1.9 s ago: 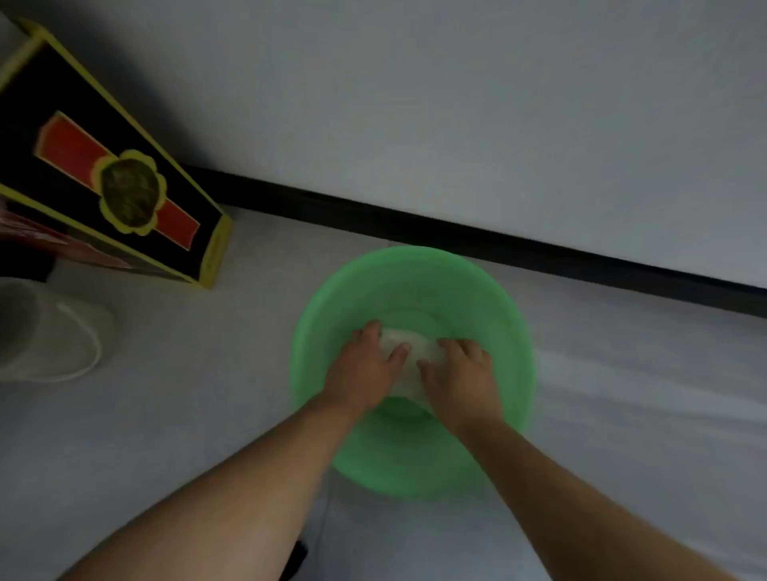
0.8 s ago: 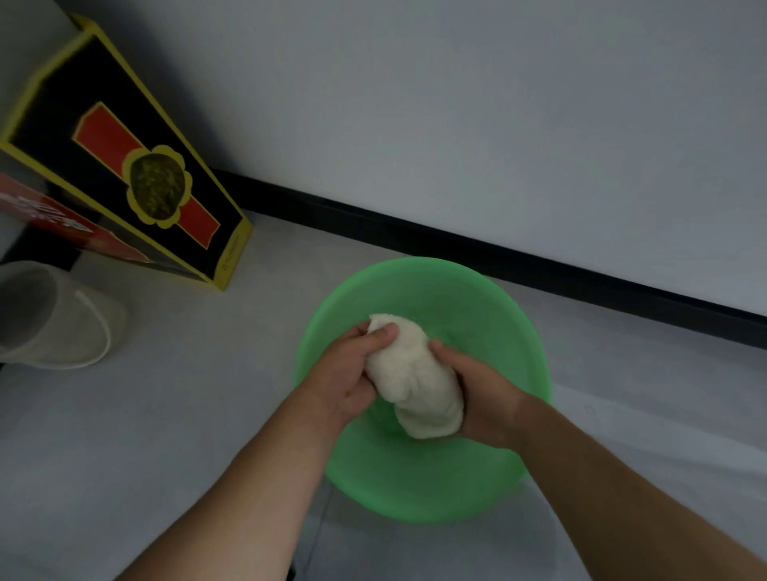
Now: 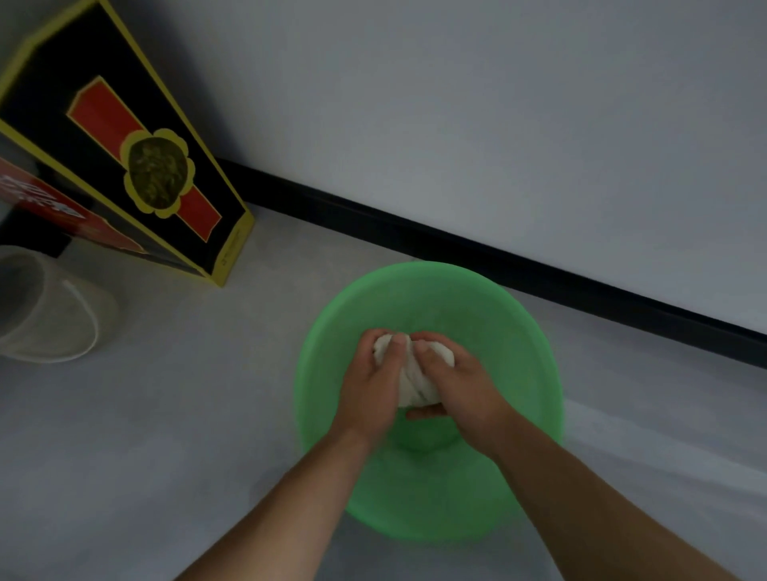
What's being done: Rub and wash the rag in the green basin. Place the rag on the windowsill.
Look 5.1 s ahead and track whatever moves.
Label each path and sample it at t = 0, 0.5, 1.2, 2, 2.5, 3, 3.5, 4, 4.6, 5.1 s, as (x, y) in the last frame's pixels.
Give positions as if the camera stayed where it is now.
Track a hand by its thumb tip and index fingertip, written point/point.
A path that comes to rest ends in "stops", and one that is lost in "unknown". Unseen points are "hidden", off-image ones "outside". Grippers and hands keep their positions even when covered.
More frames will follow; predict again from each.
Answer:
white rag: (413, 369) (411, 358) (417, 342) (414, 367) (423, 362) (471, 343) hidden hidden hidden hidden
left hand: (398, 336)/(403, 344) (395, 330)/(406, 355) (403, 327)/(397, 300) (383, 344)/(397, 377) (395, 322)/(407, 332) (423, 278)/(399, 264) unknown
right hand: (419, 342)/(406, 342) (415, 338)/(403, 364) (431, 318)/(426, 303) (409, 351)/(412, 377) (442, 330)/(437, 329) (511, 294)/(527, 268) unknown

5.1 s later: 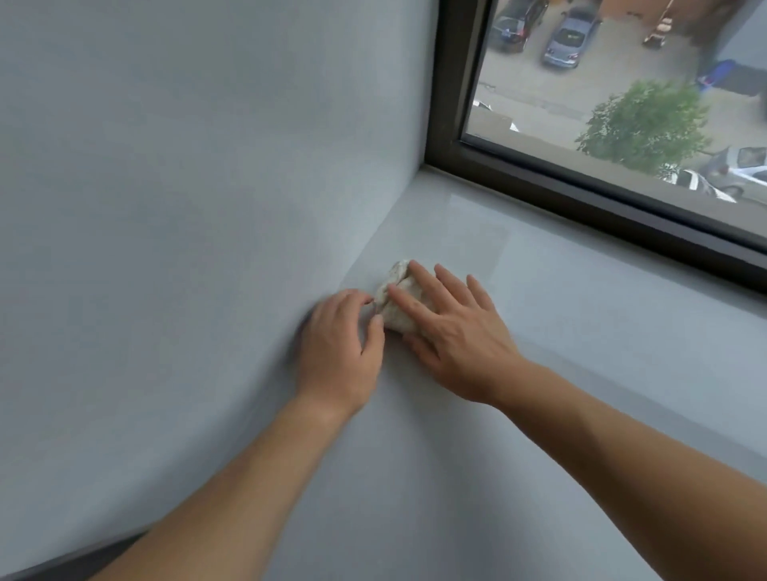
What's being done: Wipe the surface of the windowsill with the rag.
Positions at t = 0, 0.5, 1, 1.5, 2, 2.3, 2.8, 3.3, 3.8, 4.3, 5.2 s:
white rag: (417, 302) (416, 225) (456, 205) (407, 263) (366, 319) (339, 359) (330, 396) (331, 395) (297, 429) (235, 520) outside
left hand: (377, 315)/(369, 303) (384, 347)/(370, 302) (385, 345)/(370, 302) (355, 382)/(346, 354) (332, 455)/(317, 401) (318, 446)/(302, 407) (295, 527)/(277, 468) (284, 534)/(255, 486) outside outside outside
right hand: (409, 332)/(394, 285) (410, 252)/(396, 221) (444, 223)/(438, 193) (394, 284)/(387, 249) (363, 349)/(344, 313) (331, 388)/(313, 348) (329, 426)/(309, 384) (322, 420)/(304, 377) (293, 463)/(266, 423) (249, 557)/(206, 530) outside

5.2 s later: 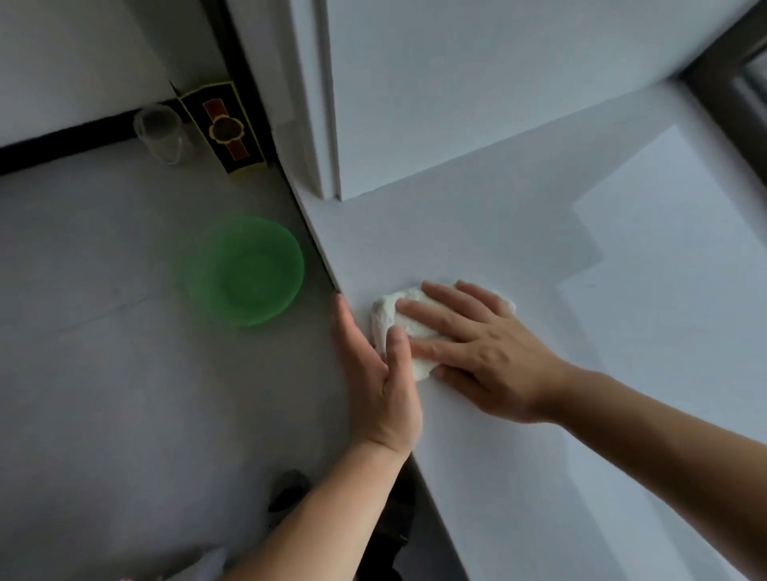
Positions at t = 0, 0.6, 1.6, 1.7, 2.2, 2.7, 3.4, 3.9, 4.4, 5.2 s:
white rag: (427, 328) (704, 236) (735, 229) (699, 217) (739, 281) (704, 330) (651, 355) (570, 364) (501, 374) (638, 520)
left hand: (392, 324)/(340, 296) (523, 248)/(518, 214) (589, 248)/(600, 203) (590, 247)/(603, 202) (595, 242)/(611, 195) (591, 240)/(596, 209) (500, 296)/(520, 259) (514, 281)/(526, 260) (522, 288)/(531, 277) (537, 350)/(566, 312)
right hand: (432, 362)/(396, 332) (676, 233)/(695, 211) (712, 220)/(739, 204) (670, 221)/(688, 196) (718, 276)/(744, 258) (672, 317)/(711, 304) (618, 348)/(654, 328) (527, 357)/(573, 335) (458, 370)/(508, 340) (600, 492)/(645, 483)

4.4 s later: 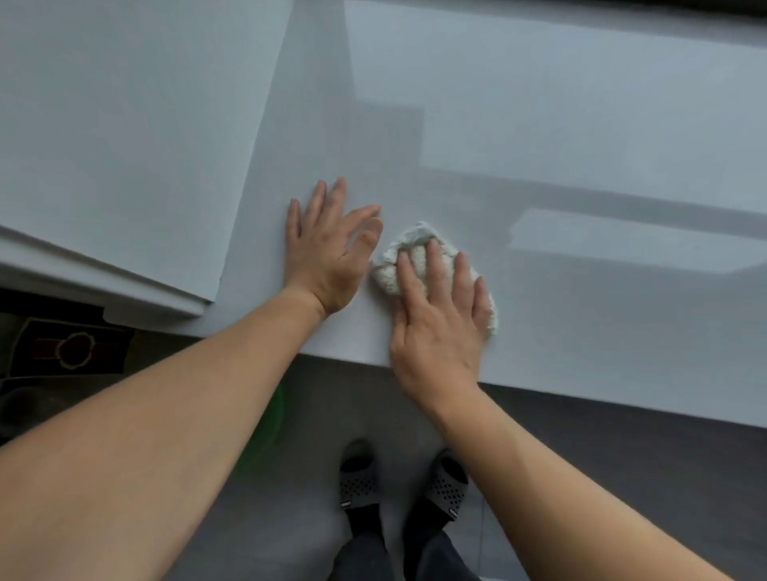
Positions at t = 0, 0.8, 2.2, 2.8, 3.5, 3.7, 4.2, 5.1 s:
white rag: (429, 276) (581, 253) (510, 125) (523, 63) (517, 27) (587, 26) (578, 55) (598, 121)
left hand: (373, 219)/(375, 200) (431, 236)/(419, 193) (440, 173)/(421, 154) (444, 114)/(430, 74) (443, 112)/(429, 74) (441, 115)/(425, 79) (510, 160)/(496, 120) (519, 155)/(503, 115)
right hand: (406, 305)/(408, 253) (550, 265)/(564, 230) (492, 142)/(490, 107) (507, 81)/(506, 49) (500, 43)/(500, 14) (564, 35)/(574, 11) (559, 70)/(563, 39) (582, 144)/(575, 110)

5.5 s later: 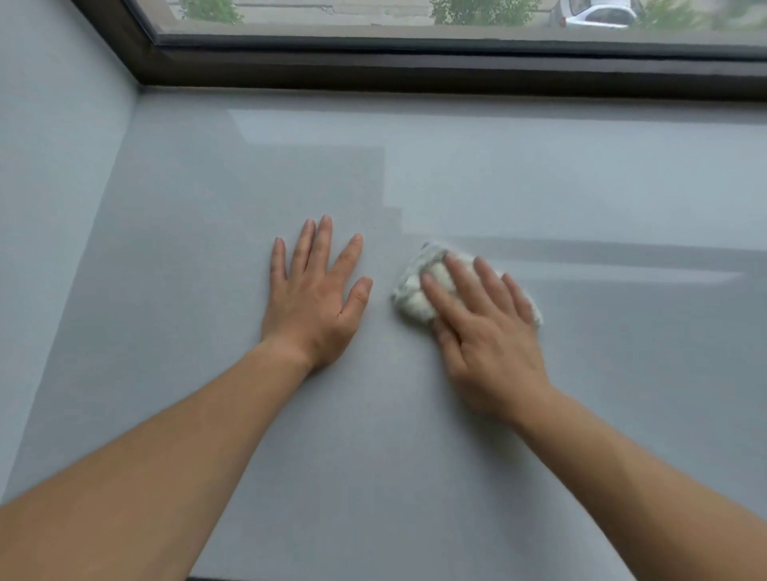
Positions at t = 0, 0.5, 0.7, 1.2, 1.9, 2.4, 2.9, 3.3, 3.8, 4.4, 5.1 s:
white rag: (455, 290) (451, 387) (403, 496) (475, 506) (530, 425) (533, 286) (546, 185) (549, 131) (439, 110) (622, 122) (610, 183)
left hand: (364, 280)/(355, 233) (334, 356)/(346, 336) (333, 417)/(341, 375) (373, 461)/(373, 391) (409, 345)/(400, 301) (415, 348)/(398, 294) (411, 276)/(394, 246) (413, 214)/(398, 171) (414, 212)/(396, 166) (489, 249)/(471, 201) (512, 280)/(480, 233)
right hand: (440, 322)/(431, 278) (429, 420)/(426, 367) (386, 544)/(367, 486) (458, 549)/(447, 483) (502, 462)/(497, 405) (511, 310)/(507, 265) (521, 187)/(531, 156) (520, 138)/(528, 110) (426, 129)/(414, 102) (600, 131)/(600, 106) (599, 204)/(585, 169)

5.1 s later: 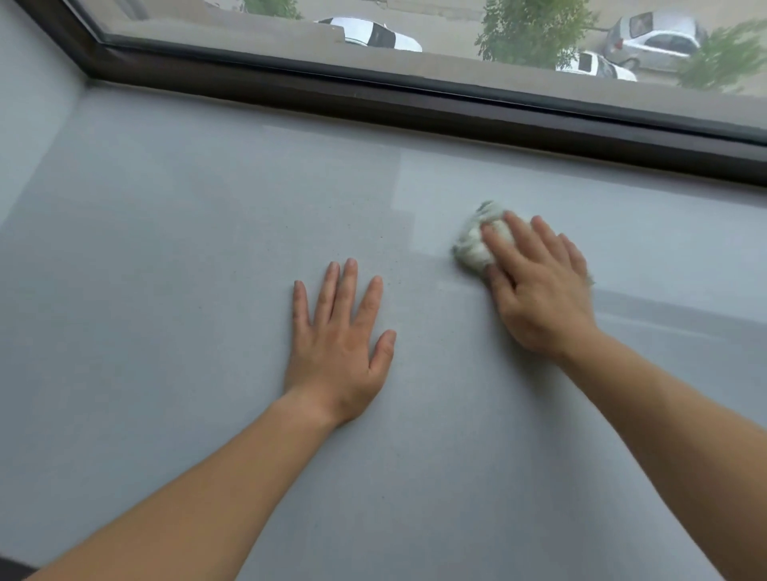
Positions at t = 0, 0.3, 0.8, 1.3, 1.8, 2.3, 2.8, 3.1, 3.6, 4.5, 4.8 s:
white rag: (509, 247) (481, 292) (495, 338) (501, 390) (455, 496) (415, 578) (521, 553) (622, 424) (569, 387) (569, 286) (549, 244)
left hand: (388, 330)/(372, 277) (386, 327)/(369, 275) (388, 331)/(384, 290) (348, 414)/(353, 370) (343, 446)/(348, 372) (358, 433)/(356, 370) (423, 425)/(414, 359) (429, 425)/(419, 361) (439, 436)/(431, 371) (479, 299)/(467, 251) (480, 296)/(469, 246)
right hand: (493, 266)/(491, 228) (457, 317)/(454, 276) (473, 366)/(469, 321) (473, 411)/(480, 362) (414, 516)/(433, 459) outside/(386, 542) outside/(489, 515) (586, 426)/(601, 380) (535, 404)/(541, 354) (554, 309)/(544, 267) (525, 258)/(528, 219)

